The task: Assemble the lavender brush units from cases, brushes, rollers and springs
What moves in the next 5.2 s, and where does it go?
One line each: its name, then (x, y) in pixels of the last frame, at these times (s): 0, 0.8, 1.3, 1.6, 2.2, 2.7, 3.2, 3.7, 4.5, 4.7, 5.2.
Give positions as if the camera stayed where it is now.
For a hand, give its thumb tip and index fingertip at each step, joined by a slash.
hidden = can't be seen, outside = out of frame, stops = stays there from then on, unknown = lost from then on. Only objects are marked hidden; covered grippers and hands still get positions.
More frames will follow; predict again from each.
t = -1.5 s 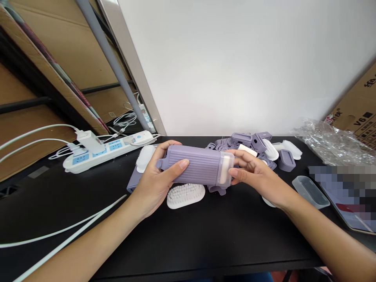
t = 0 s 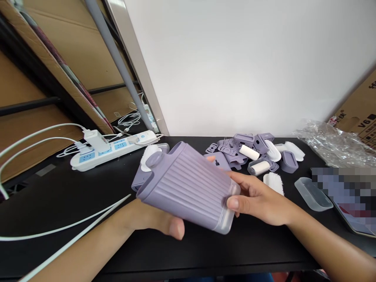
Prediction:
ribbed lavender case with white roller: (189, 188) (153, 141) (151, 139) (164, 142) (198, 160) (207, 164) (208, 165) (207, 164) stops
clear plastic cap: (229, 208) (164, 166) (166, 160) (176, 168) (205, 188) (214, 194) (217, 195) (216, 197) (216, 200) hidden hidden
white oval brush: hidden (179, 197) (176, 210) (205, 180) (222, 161) (233, 158) (230, 159) (228, 163) (227, 167) (228, 166) (225, 168)
left hand: (185, 223)/(202, 157) (125, 131)/(174, 133) (124, 129)/(168, 136) (152, 140)/(176, 141) (204, 175)/(203, 159) (208, 187)/(212, 159) (210, 185)/(218, 162) (212, 186)/(217, 159) (213, 188)/(217, 161) (214, 192)/(218, 161) (214, 191)/(207, 159)
right hand: (225, 205)/(211, 192) (180, 200)/(185, 182) (184, 213)/(173, 195) (199, 186)/(203, 171) (218, 151)/(215, 150) (240, 144)/(226, 140) (239, 144)/(222, 137) (234, 150)/(223, 131) (238, 151)/(226, 126) (241, 150)/(226, 129) (241, 158)/(226, 133)

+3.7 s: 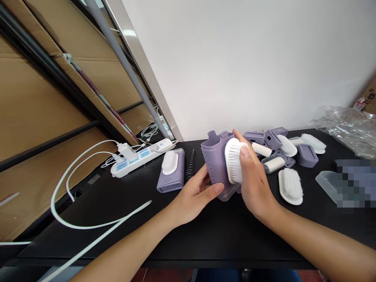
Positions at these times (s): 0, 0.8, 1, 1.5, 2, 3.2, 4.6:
ribbed lavender case with white roller: (218, 164) (218, 166) (217, 166) (215, 165) (215, 165) (209, 164) (201, 176)
white oval brush: (235, 161) (236, 164) (237, 163) (236, 164) (239, 166) (228, 166) (227, 170)
left hand: (223, 183)/(227, 159) (225, 185)/(227, 160) (226, 188)/(227, 160) (226, 189)/(217, 159) (230, 192)/(217, 154) (222, 184)/(209, 151) (214, 185)/(189, 150)
right hand: (240, 148)/(230, 132) (244, 149)/(231, 127) (246, 148)/(232, 130) (247, 156)/(231, 133) (251, 152)/(232, 130) (239, 158)/(227, 134) (221, 172)/(212, 153)

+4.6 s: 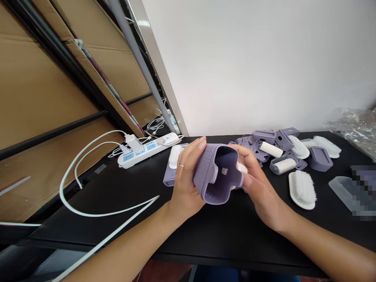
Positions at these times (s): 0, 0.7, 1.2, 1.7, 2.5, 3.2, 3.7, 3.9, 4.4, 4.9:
ribbed lavender case with white roller: (216, 172) (214, 192) (213, 197) (211, 174) (210, 157) (215, 172) (219, 174) stops
clear plastic cap: hidden hidden hidden hidden (208, 176) (210, 188) (219, 189) stops
white oval brush: (241, 168) (243, 190) (244, 193) (225, 166) (213, 149) (217, 163) (222, 165) stops
small slotted lavender plate: hidden hidden hidden hidden hidden hidden hidden hidden (246, 141) (224, 157)
metal coil spring: hidden hidden hidden hidden hidden hidden hidden hidden (240, 133) (229, 143)
right hand: (238, 170)/(226, 150) (231, 203)/(220, 144) (230, 207)/(215, 151) (241, 150)/(235, 144) (233, 163)/(237, 168) (248, 152)/(247, 149) (247, 152)/(245, 146) (247, 151)/(244, 147) (248, 142)/(242, 140) (229, 158)/(234, 154)

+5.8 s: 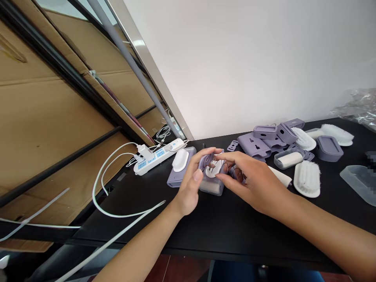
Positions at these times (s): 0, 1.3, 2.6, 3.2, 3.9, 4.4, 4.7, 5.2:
small slotted lavender plate: (206, 162) (210, 168) (215, 164) (214, 164) (214, 165) (214, 165) (215, 162) (211, 163)
metal coil spring: (225, 168) (224, 168) (230, 165) (230, 165) (228, 164) (228, 164) (230, 168) (235, 220)
left hand: (198, 171)/(212, 150) (208, 182)/(218, 156) (216, 173)/(224, 153) (215, 171)/(223, 152) (215, 171)/(224, 151) (215, 170)/(223, 152) (213, 169)/(219, 154) (208, 165)/(211, 151)
right hand: (219, 175)/(213, 161) (216, 174)/(214, 166) (221, 169)/(222, 171) (221, 168)/(224, 170) (223, 165)/(223, 169) (222, 165)/(224, 171) (220, 170)/(223, 176) (226, 162)/(240, 179)

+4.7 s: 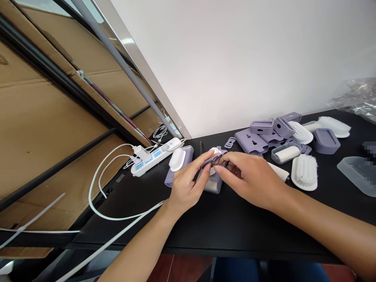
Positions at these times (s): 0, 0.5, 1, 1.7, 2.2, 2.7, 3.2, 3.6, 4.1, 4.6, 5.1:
small slotted lavender plate: (210, 160) (207, 161) (214, 161) (198, 156) (213, 178) (210, 183) (209, 180) (209, 180) (226, 189) (231, 200) (217, 200)
metal coil spring: (226, 165) (232, 217) (250, 200) (200, 125) (217, 146) (232, 158) (224, 151) (224, 152) (227, 168) (226, 187) (217, 187)
lavender lid with oval hole: (261, 127) (261, 127) (261, 127) (263, 127) (255, 120) (246, 123) (245, 126) (242, 129) (233, 137) (224, 153) (213, 161)
left hand: (209, 167)/(214, 151) (204, 163)/(207, 149) (207, 162)/(210, 148) (201, 154)/(196, 152) (215, 173)/(207, 178) (210, 167)/(207, 181) (208, 161)/(204, 177) (208, 160)/(204, 176) (214, 164)/(200, 161) (225, 176)/(228, 174) (219, 170)/(224, 182)
right hand: (216, 168)/(220, 173) (222, 159)/(237, 176) (220, 167)/(211, 154) (261, 127)/(263, 116) (256, 120)/(255, 115) (252, 115)/(246, 125) (250, 117)/(247, 128) (245, 122)/(240, 129) (235, 135)/(231, 127) (224, 151)/(218, 139) (219, 162)/(211, 150)

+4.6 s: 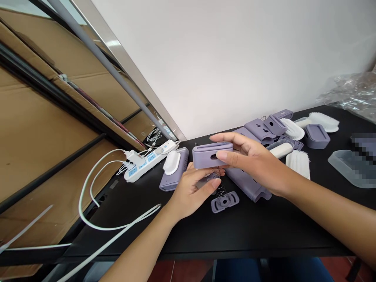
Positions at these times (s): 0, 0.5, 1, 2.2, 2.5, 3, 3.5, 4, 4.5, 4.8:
ribbed lavender case with white roller: (209, 173) (209, 173) (209, 173) (207, 157) (210, 157) (211, 158) (215, 161) (213, 161) stops
white oval brush: (208, 162) (208, 162) (208, 162) (195, 160) (200, 161) (201, 161) (207, 165) stops
small slotted lavender plate: (225, 201) (210, 202) (205, 171) (212, 129) (214, 141) (220, 147) hidden hidden hidden hidden
metal coil spring: (220, 188) (211, 189) (220, 149) (233, 119) (233, 125) (235, 127) hidden hidden hidden hidden
lavender lid with oval hole: (213, 155) (204, 163) (235, 126) (261, 108) (257, 110) (253, 111) (228, 143) (229, 140) (227, 140) (225, 142)
left hand: (219, 177)/(223, 175) (212, 171)/(219, 183) (190, 154)/(201, 154) (208, 168)/(190, 138) (208, 170)/(196, 139) (209, 170)/(198, 140) (215, 174)/(207, 145) (215, 174)/(210, 147) (217, 176)/(210, 147) (218, 175)/(210, 147)
right hand: (215, 152)/(210, 140) (210, 164)/(203, 151) (231, 131)/(231, 133) (261, 103)/(258, 115) (251, 110)/(253, 121) (248, 110)/(246, 118) (224, 143)/(223, 133) (225, 148)/(223, 129) (225, 151)/(221, 127) (224, 154)/(220, 126)

